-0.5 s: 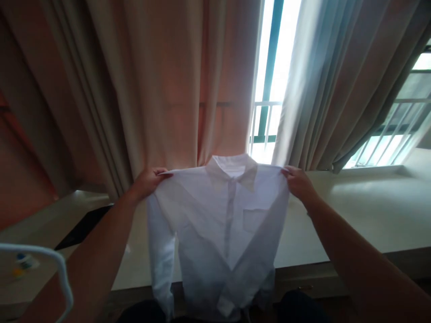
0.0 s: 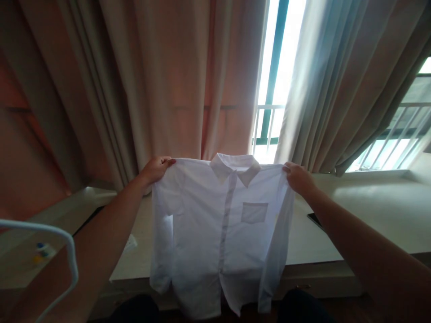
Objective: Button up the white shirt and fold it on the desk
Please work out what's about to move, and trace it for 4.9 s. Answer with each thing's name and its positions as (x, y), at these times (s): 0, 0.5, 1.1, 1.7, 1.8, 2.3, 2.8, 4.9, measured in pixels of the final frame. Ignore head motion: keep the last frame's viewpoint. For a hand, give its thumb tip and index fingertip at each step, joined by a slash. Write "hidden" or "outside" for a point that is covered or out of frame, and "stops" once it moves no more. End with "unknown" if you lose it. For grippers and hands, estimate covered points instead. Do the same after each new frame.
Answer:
white long-sleeved button-up shirt: (221, 233) (234, 242) (220, 232) (220, 233) (219, 232) (217, 235) (217, 235) hidden
right hand: (285, 169)/(285, 172) (300, 197)/(298, 193) (231, 192)/(231, 187) (227, 200)/(229, 194) (227, 199)/(229, 193) (230, 198)/(227, 197) (282, 270)/(270, 257) unknown

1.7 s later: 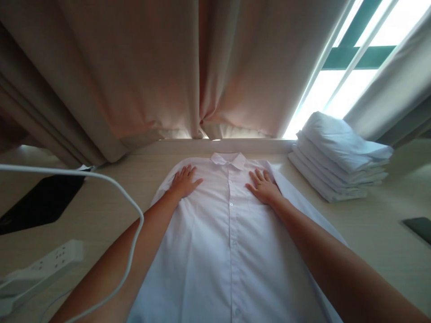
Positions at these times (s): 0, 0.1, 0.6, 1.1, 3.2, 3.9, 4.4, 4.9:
white long-sleeved button-up shirt: (230, 231) (228, 231) (226, 235) (226, 235) hidden hidden (210, 281) (224, 278)
right hand: (248, 186)/(251, 173) (247, 183)/(250, 171) (260, 190)/(252, 186) outside unknown

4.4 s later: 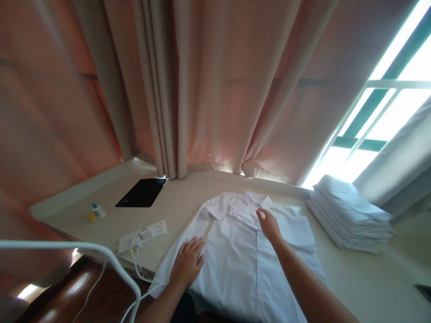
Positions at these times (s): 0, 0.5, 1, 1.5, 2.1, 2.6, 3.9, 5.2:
white long-sleeved button-up shirt: (253, 256) (262, 253) (265, 245) (265, 244) (264, 243) (268, 245) (265, 245) (279, 286)
left hand: (202, 256)/(208, 243) (221, 234)/(224, 230) (246, 207)/(242, 204) unknown
right hand: (258, 212)/(258, 210) (321, 259)/(327, 251) (320, 248)/(320, 238) (318, 247)/(316, 235) (304, 235)/(303, 225) (303, 238)/(303, 227) unknown

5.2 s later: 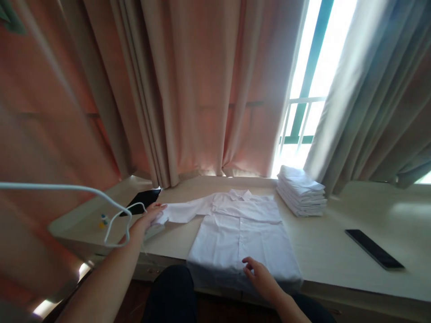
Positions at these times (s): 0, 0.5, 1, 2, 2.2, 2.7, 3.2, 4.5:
white long-sleeved button-up shirt: (240, 235) (243, 230) (250, 228) (241, 235) (240, 234) (238, 231) (238, 231) (240, 240)
left hand: (168, 206)/(165, 206) (189, 167)/(189, 168) (265, 163)/(263, 165) (220, 209)/(218, 204) (215, 207)/(216, 203) (218, 214)/(214, 199) (227, 200)/(223, 194) (203, 272)/(200, 270)
right hand: (246, 269)/(243, 264) (243, 267)/(237, 265) (236, 261)/(232, 258) (230, 257)/(224, 255) (224, 255)/(220, 254) (257, 205)/(256, 203) (260, 206)/(263, 199) (302, 294)/(306, 295)

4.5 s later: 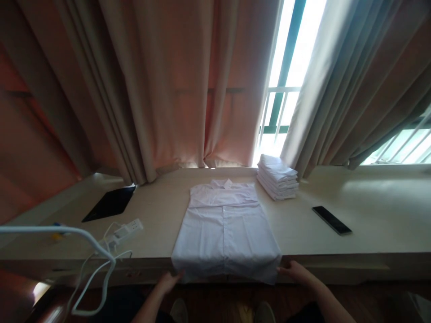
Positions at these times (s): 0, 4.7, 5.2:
white long-sleeved button-up shirt: (224, 230) hidden (219, 214)

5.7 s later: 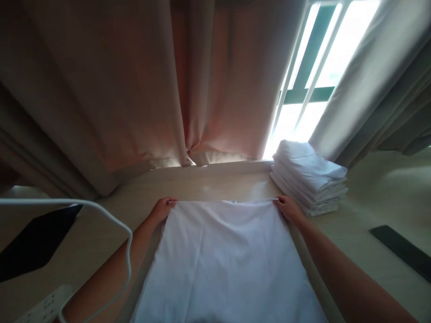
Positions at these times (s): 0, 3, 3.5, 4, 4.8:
white long-sleeved button-up shirt: (226, 260) (211, 295) stops

